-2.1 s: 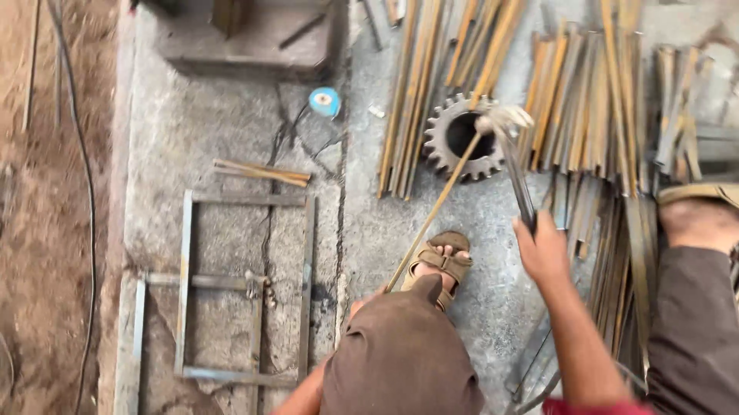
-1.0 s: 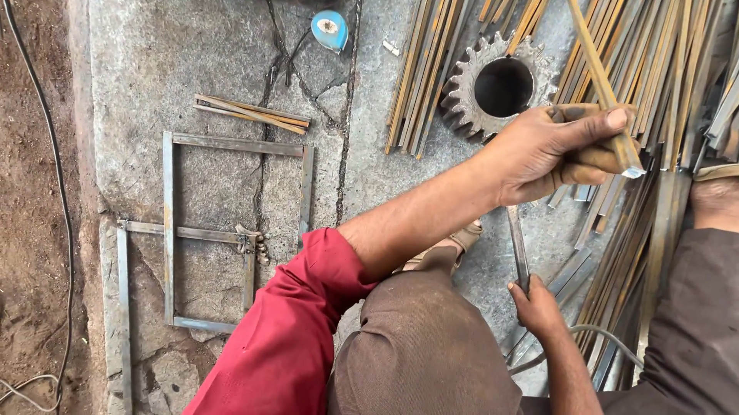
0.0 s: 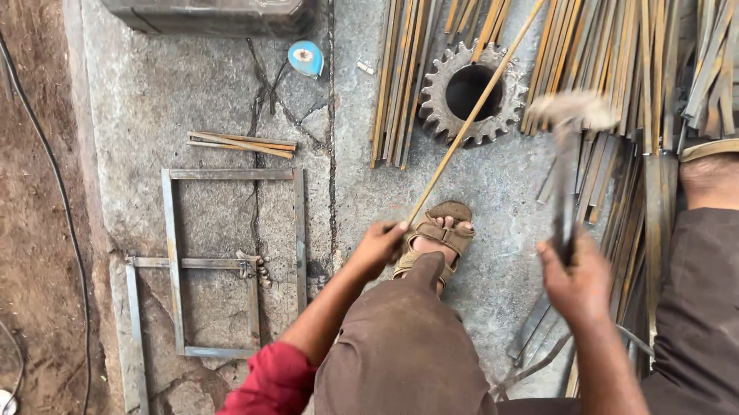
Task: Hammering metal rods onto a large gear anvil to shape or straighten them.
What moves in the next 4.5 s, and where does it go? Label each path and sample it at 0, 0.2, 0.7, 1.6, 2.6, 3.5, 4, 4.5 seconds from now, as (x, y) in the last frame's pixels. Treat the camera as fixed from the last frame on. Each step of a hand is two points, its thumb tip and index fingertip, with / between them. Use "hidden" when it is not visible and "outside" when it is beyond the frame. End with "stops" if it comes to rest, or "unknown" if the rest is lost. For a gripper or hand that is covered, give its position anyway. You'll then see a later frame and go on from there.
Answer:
claw hammer with metal handle: (565, 179) (612, 149) (537, 108) (518, 236) (552, 213) (555, 92) hidden hidden
rusty square metal rod: (476, 112) (462, 141) (451, 152) (569, 73) (439, 191) (449, 178) (458, 166) (499, 143)
left hand: (407, 225)/(414, 232) (393, 249)/(399, 260) (385, 260)/(385, 268) (578, 103)/(608, 117) (387, 276)/(387, 268) (366, 246)/(374, 234) (409, 221)/(394, 219) (392, 181)/(384, 158)
right hand: (537, 249)/(547, 244) (551, 195)/(568, 184) (540, 160)/(540, 166) (507, 268)/(519, 272) (525, 268)/(541, 265) (531, 153)/(555, 137) unknown

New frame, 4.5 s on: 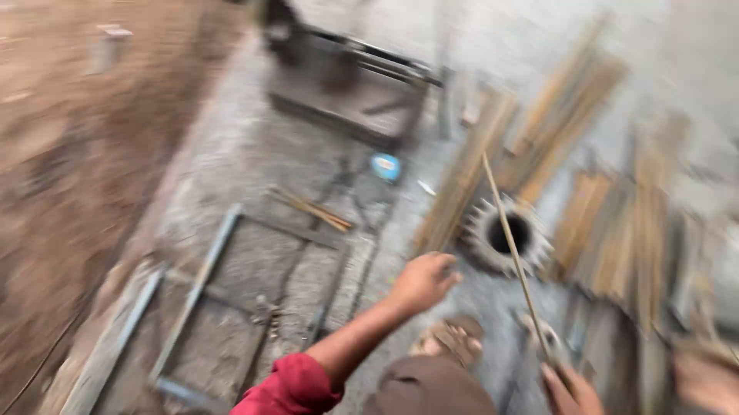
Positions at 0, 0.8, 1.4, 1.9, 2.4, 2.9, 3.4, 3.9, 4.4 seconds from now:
claw hammer with metal handle: hidden (542, 408) (542, 408) (542, 408) (542, 408) (543, 411) (606, 348) (588, 291) (641, 271)
rusty square metal rod: (548, 291) (665, 271) (662, 263) (659, 263) (654, 262) (625, 266) (555, 261) (496, 295) (489, 305)
left hand: (464, 283)/(462, 264) (671, 314)/(682, 337) (666, 303)/(687, 320) (662, 302)/(684, 319) (667, 306)/(685, 296) (621, 313)/(626, 329) (472, 326)/(470, 339) (430, 343)/(425, 355) (413, 337)/(409, 348)

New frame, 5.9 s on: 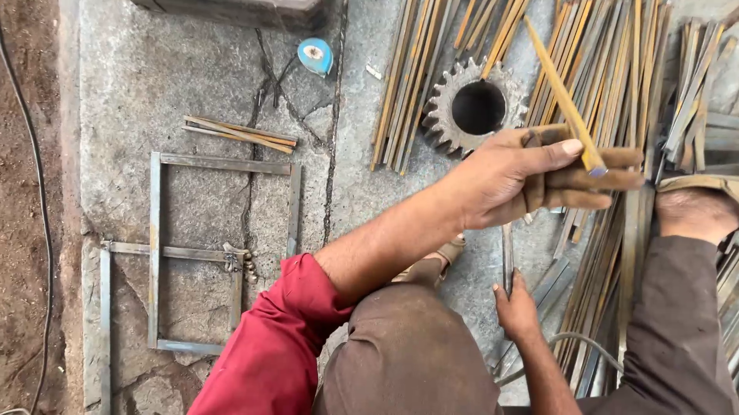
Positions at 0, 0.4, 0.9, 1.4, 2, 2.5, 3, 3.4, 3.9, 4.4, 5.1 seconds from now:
rusty square metal rod: (560, 95) (561, 95) (560, 95) (471, 121) (414, 57) hidden hidden hidden hidden hidden hidden
rusty square metal rod: (636, 71) (636, 71) (636, 71) (636, 71) (636, 71) (662, 55) (569, 97) (542, 100) (520, 101) (613, 71) (604, 62)
left hand: (568, 137)/(603, 154) (573, 134)/(600, 149) (566, 121)/(598, 158) (457, 179)/(452, 193) (411, 122)/(407, 95) (406, 175)/(398, 158) (454, 205)/(453, 197) (455, 217)/(455, 216) (457, 222)/(454, 217) (578, 134)/(590, 147) (589, 117)/(599, 127)
right hand: (496, 286)/(518, 269) (496, 286)/(519, 268) (496, 287)/(517, 269) (495, 286)/(505, 273) (533, 255)/(540, 245) (621, 155)/(629, 142) (483, 201)/(481, 185) (452, 226)/(451, 209) (481, 254)/(482, 240) (491, 266)/(500, 252) (484, 274)/(501, 267)

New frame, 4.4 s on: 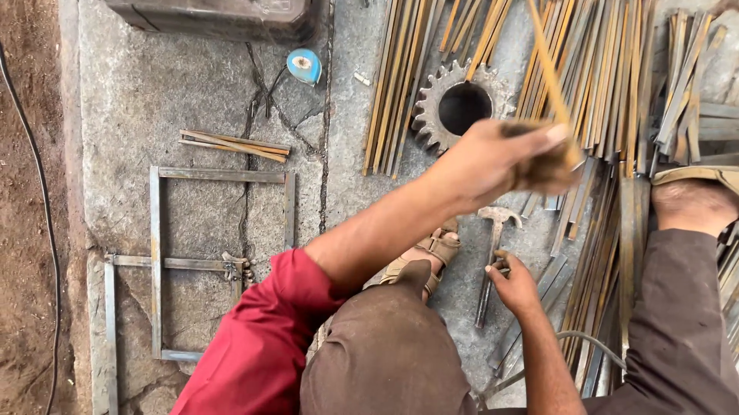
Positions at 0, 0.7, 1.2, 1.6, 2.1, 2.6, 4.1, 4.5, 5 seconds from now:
claw hammer with metal handle: (491, 261) (491, 261) (491, 261) (517, 260) (584, 193) (498, 159) (503, 243) (561, 170) (586, 117)
rusty square metal rod: (550, 71) (545, 63) (536, 61) (496, 90) (498, 70) (513, 35) (482, 95) (454, 140) (436, 164)
left hand: (552, 133)/(566, 145) (559, 115)/(573, 124) (553, 89)/(583, 133) (457, 180)/(464, 187) (449, 149)/(436, 153) (449, 153)/(439, 161) (443, 176)/(450, 178) (391, 257)/(389, 224) (374, 306)/(368, 278)
right hand: (488, 268)/(496, 253) (481, 276)/(499, 269) (482, 275)/(496, 270) (507, 282)/(503, 272) (518, 228)/(534, 218) (500, 206)/(515, 205) (485, 278)/(485, 274) (518, 231)/(531, 224) (538, 168)/(555, 167)

